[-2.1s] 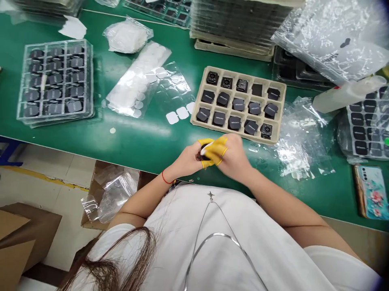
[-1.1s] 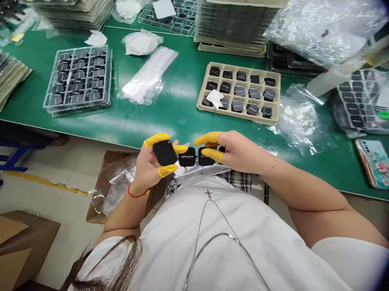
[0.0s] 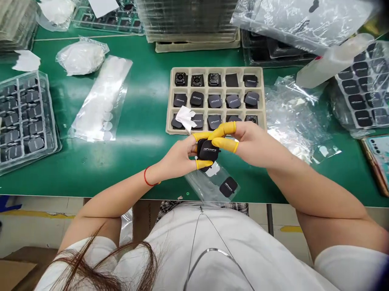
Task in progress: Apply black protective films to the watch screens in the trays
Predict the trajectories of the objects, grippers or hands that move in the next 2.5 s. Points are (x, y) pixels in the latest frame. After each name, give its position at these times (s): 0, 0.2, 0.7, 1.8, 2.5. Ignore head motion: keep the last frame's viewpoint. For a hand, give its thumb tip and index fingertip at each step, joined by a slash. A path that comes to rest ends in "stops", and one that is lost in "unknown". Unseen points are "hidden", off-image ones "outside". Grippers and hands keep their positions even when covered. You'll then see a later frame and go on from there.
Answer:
clear film backing sheet: (213, 179) (207, 173) (201, 171) (200, 176) (188, 168)
black protective film: (228, 188) (224, 187) (220, 185) (219, 195) (214, 189)
left hand: (212, 165)/(213, 138) (209, 165)/(210, 142) (206, 165)/(208, 142) (208, 165)/(210, 144) (188, 153)/(194, 145)
right hand: (214, 141)/(209, 142) (207, 143)/(205, 145) (203, 143)/(201, 146) (195, 149)/(191, 144) (216, 85)/(216, 81)

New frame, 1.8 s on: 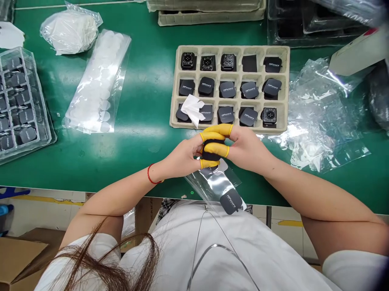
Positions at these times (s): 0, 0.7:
left hand: (219, 166)/(222, 141) (200, 155)/(205, 144)
right hand: (204, 148)/(199, 141) (230, 70)/(230, 65)

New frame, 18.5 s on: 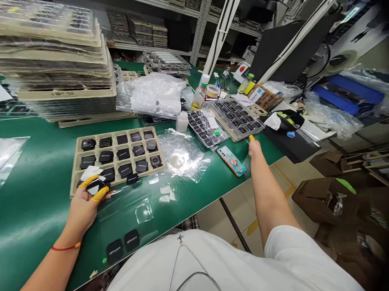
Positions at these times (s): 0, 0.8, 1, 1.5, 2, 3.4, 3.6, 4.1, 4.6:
black smartwatch body: (96, 188) (52, 234) (60, 240) (105, 197) (109, 202) (94, 197) (91, 198) (101, 201) (108, 207)
small white wiping cloth: (91, 173) (91, 173) (91, 173) (96, 177) (105, 199) (164, 144) stops
clear film backing sheet: (122, 194) (98, 233) (99, 247) (116, 204) hidden (103, 199) (102, 198) (103, 213) hidden
black protective film: (132, 179) (117, 223) (121, 230) (130, 197) hidden (125, 189) (125, 187) (115, 192) (106, 206)
left hand: (115, 188)/(101, 175) (63, 250)/(60, 217) (62, 266)/(63, 226) (106, 209)/(105, 188) (109, 211)/(109, 190) (86, 198)/(98, 193) (87, 201)/(100, 193) (102, 209)/(101, 189) (107, 214)/(107, 192)
right hand: (245, 133)/(247, 132) (176, 166)/(180, 153) (174, 173)/(179, 155) (93, 174)/(92, 173) (94, 202)/(93, 203) (119, 184)/(118, 187) (119, 184)/(114, 183) (99, 185)/(101, 185) (95, 199)/(99, 199)

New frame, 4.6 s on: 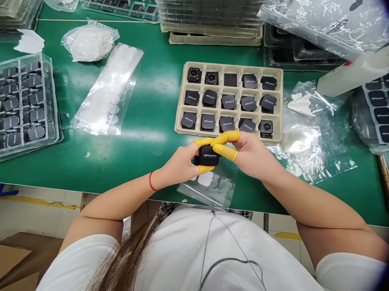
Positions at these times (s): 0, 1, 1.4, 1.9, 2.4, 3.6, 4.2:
black smartwatch body: (206, 156) (206, 155) (210, 158) (221, 118) (231, 79) stops
black smartwatch body: (211, 78) (211, 78) (211, 78) (211, 78) (199, 145) (205, 149) (206, 152)
small white wiping cloth: (301, 104) (301, 104) (301, 104) (301, 104) (301, 104) (307, 105) (199, 162)
black protective film: (209, 156) (208, 155) (211, 156) (221, 116) (231, 78) stops
left hand: (213, 166)/(215, 142) (211, 166)/(213, 143) (214, 170)/(217, 148) (182, 128)/(183, 121) (210, 153)/(207, 132) (215, 161)/(210, 140) (211, 168)/(214, 145)
right hand: (213, 147)/(211, 147) (213, 146)/(211, 147) (203, 158)/(198, 145) (219, 75)/(218, 70) (206, 155)/(196, 153) (299, 98)/(297, 104) (206, 155)/(203, 159)

